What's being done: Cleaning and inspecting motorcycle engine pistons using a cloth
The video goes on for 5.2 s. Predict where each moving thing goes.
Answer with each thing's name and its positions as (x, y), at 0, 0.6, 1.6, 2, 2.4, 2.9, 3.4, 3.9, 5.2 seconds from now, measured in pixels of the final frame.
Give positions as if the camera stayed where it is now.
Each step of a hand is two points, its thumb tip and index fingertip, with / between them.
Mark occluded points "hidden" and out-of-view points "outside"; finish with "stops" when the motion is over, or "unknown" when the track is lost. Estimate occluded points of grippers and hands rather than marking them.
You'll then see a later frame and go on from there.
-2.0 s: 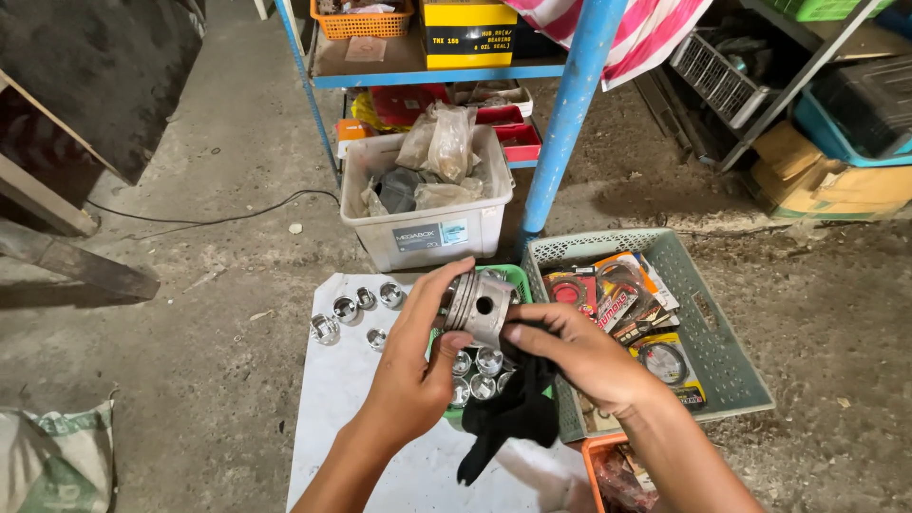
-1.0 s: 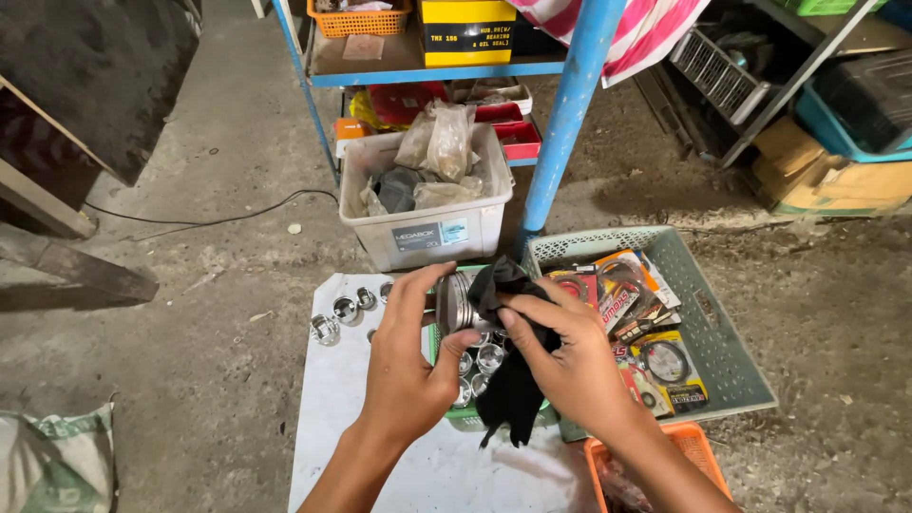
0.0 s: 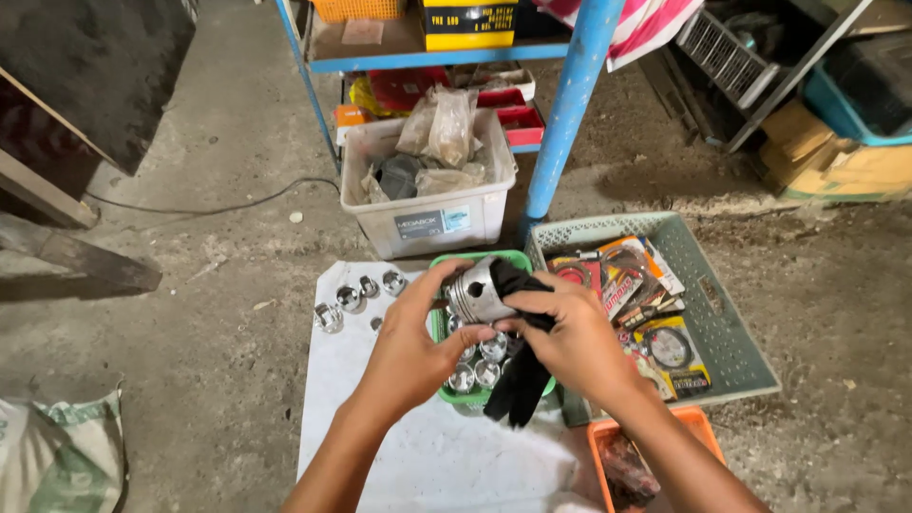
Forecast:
silver metal piston: (477, 292) (481, 294) (487, 342) (471, 367) stops
black cloth: (524, 349) (540, 354) (516, 399) (495, 406) (493, 409) (493, 405) (479, 389) (433, 373) (406, 385)
left hand: (493, 335)/(468, 261) (501, 334)/(475, 267) (492, 369)/(479, 324) (477, 390)/(466, 348) (474, 391)/(465, 351) (478, 389)/(459, 350) (462, 384)/(437, 351) (411, 372)/(381, 350) (389, 372)/(364, 347)
right hand: (502, 327)/(493, 307) (511, 314)/(517, 286) (516, 349)/(522, 342) (489, 383)/(497, 372) (483, 386)/(497, 375) (487, 382)/(503, 372) (472, 363)/(482, 353) (416, 359)/(421, 348) (383, 364)/(391, 355)

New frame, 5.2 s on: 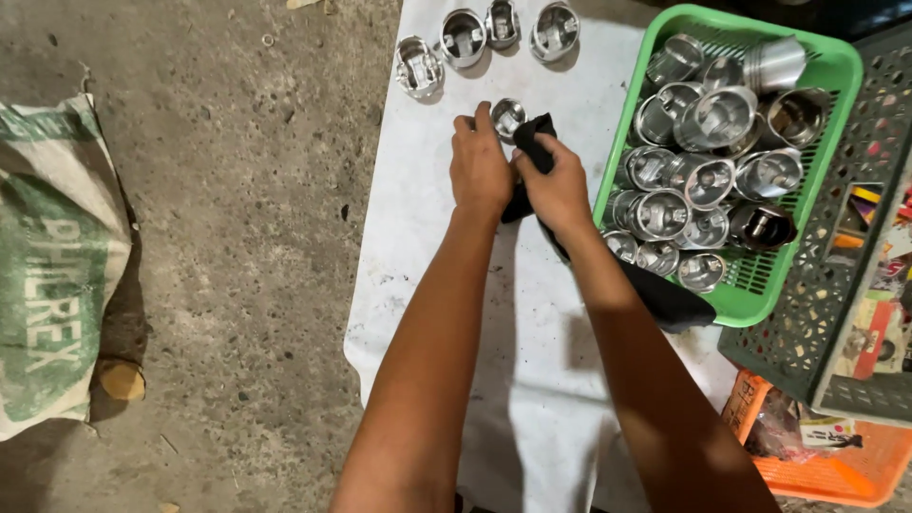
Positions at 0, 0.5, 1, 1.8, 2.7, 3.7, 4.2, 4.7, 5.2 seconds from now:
silver metal piston: (507, 118) (508, 120) (520, 116) (904, 285) hidden hidden hidden hidden hidden
black cloth: (539, 192) (530, 185) (547, 179) (886, 317) hidden hidden hidden hidden hidden
left hand: (513, 159)/(484, 105) (512, 159)/(492, 102) (520, 151)/(510, 94) (828, 301)/outside unknown
right hand: (515, 152)/(527, 136) (521, 152)/(527, 138) (528, 152)/(539, 133) (862, 315)/(862, 154) unknown

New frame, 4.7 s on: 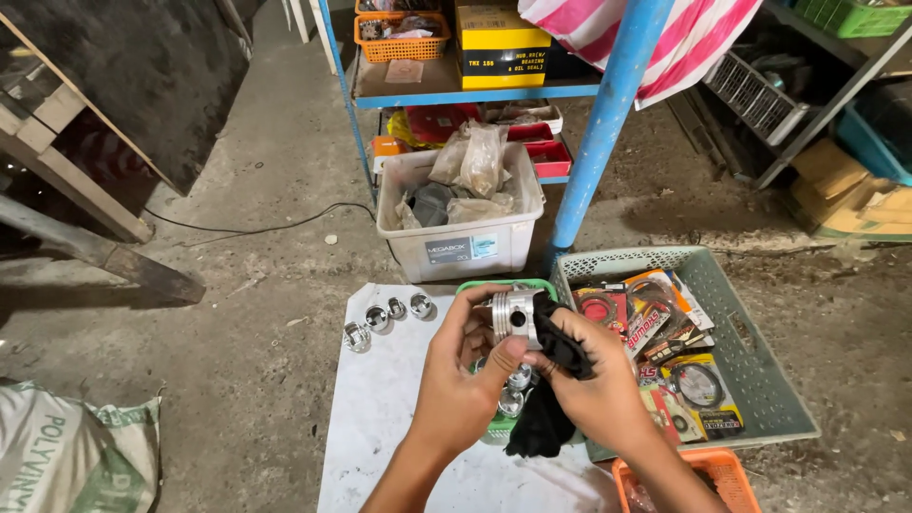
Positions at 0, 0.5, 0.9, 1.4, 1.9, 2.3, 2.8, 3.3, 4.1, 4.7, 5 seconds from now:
silver metal piston: (514, 318) (515, 325) (494, 325) (490, 335) (510, 319) (516, 328) (475, 303) (537, 310) (512, 314) (498, 305) (540, 322)
black cloth: (549, 382) (544, 410) (530, 395) (536, 391) (543, 402) (544, 411) (542, 376) (551, 383) (545, 375) (539, 359) (563, 382)
left hand: (529, 345)/(513, 294) (523, 356)/(511, 292) (489, 324)/(498, 311) (469, 306)/(481, 365) (528, 345)/(505, 292) (536, 358)/(521, 300) (505, 329)/(456, 285) (530, 366)/(532, 282) (530, 354)/(500, 301) (511, 348)/(483, 290) (513, 335)/(523, 301)
right hand: (531, 360)/(544, 350) (521, 367)/(546, 381) (525, 382)/(523, 357) (537, 377)/(522, 341) (534, 367)/(528, 357) (533, 368)/(536, 365) (556, 322)/(554, 311) (535, 347)/(536, 327) (541, 341)/(541, 319) (525, 360)/(530, 318) (530, 363)/(545, 305)

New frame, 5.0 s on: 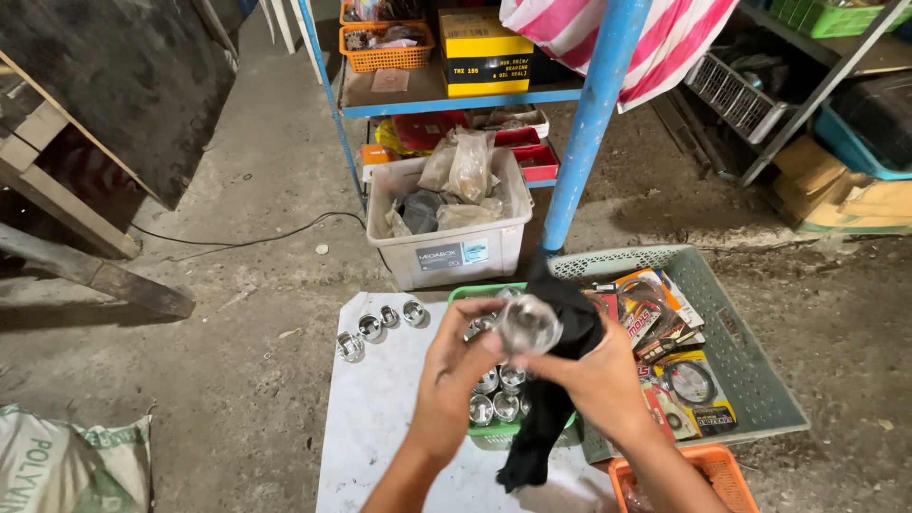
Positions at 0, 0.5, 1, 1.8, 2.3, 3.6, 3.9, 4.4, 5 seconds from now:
silver metal piston: (527, 326) (517, 338) (490, 309) (520, 327) (500, 320) (487, 330) (498, 344) (487, 352) (474, 313)
black cloth: (551, 385) (553, 354) (544, 347) (562, 355) (544, 349) (537, 352) (533, 365) (520, 400) (558, 356)
left hand: (499, 340)/(510, 306) (499, 335)/(509, 308) (503, 335)/(491, 285) (529, 368)/(515, 297) (516, 354)/(492, 303) (512, 353)/(505, 295) (481, 329)/(500, 328) (461, 323)/(488, 328) (449, 307)/(484, 291)
right hand: (520, 367)/(532, 309) (517, 381)/(523, 323) (524, 343)/(526, 327) (526, 365)/(544, 313) (515, 356)/(524, 330) (527, 376)/(524, 338) (503, 392)/(517, 346) (491, 387)/(497, 350) (559, 321)/(558, 332)

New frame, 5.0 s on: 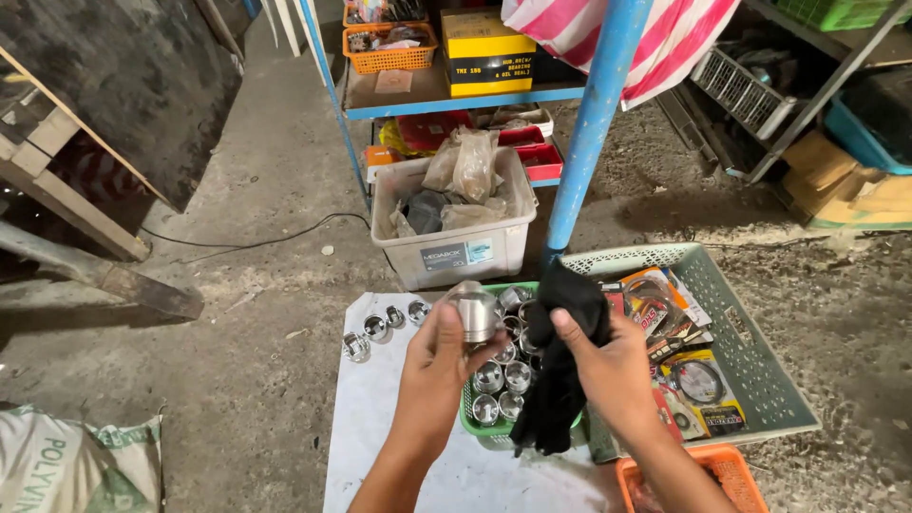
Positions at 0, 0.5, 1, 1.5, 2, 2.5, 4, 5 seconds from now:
silver metal piston: (473, 315) (458, 306) (466, 312) (526, 329) (488, 317) (512, 325) (503, 320) (496, 324)
black cloth: (560, 356) (501, 370) (507, 383) (545, 386) (518, 398) (536, 390) (535, 377) (545, 367)
left hand: (447, 310)/(484, 293) (476, 323)/(458, 302) (493, 333)/(463, 306) (526, 364)/(516, 307) (505, 352)/(471, 321) (518, 367)/(507, 304) (520, 360)/(494, 295) (517, 356)/(501, 286)
right hand: (560, 321)/(559, 332) (499, 364)/(482, 349) (507, 358)/(496, 349) (562, 316)/(537, 318) (508, 356)/(501, 347) (528, 345)/(520, 328) (544, 326)/(522, 338) (532, 345)/(543, 304)

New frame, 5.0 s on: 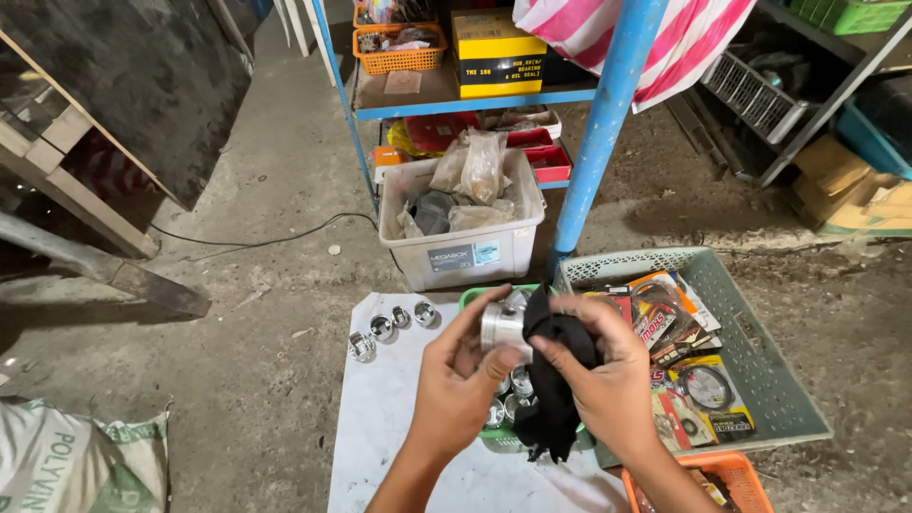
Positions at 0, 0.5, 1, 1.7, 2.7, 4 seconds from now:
silver metal piston: (504, 326) (534, 361) (532, 361) (525, 347) (498, 337) (492, 326)
black cloth: (553, 370) (561, 413) (550, 414) (554, 406) (574, 378) (546, 377)
left hand: (526, 358)/(510, 289) (559, 402)/(551, 321) (559, 394)/(546, 328) (550, 366)/(535, 311) (523, 358)/(502, 281) (485, 328)/(485, 283)
right hand: (539, 348)/(551, 308) (558, 374)/(551, 358) (562, 371)/(546, 350) (547, 361)/(541, 345) (587, 310)/(589, 298) (532, 345)/(528, 324)

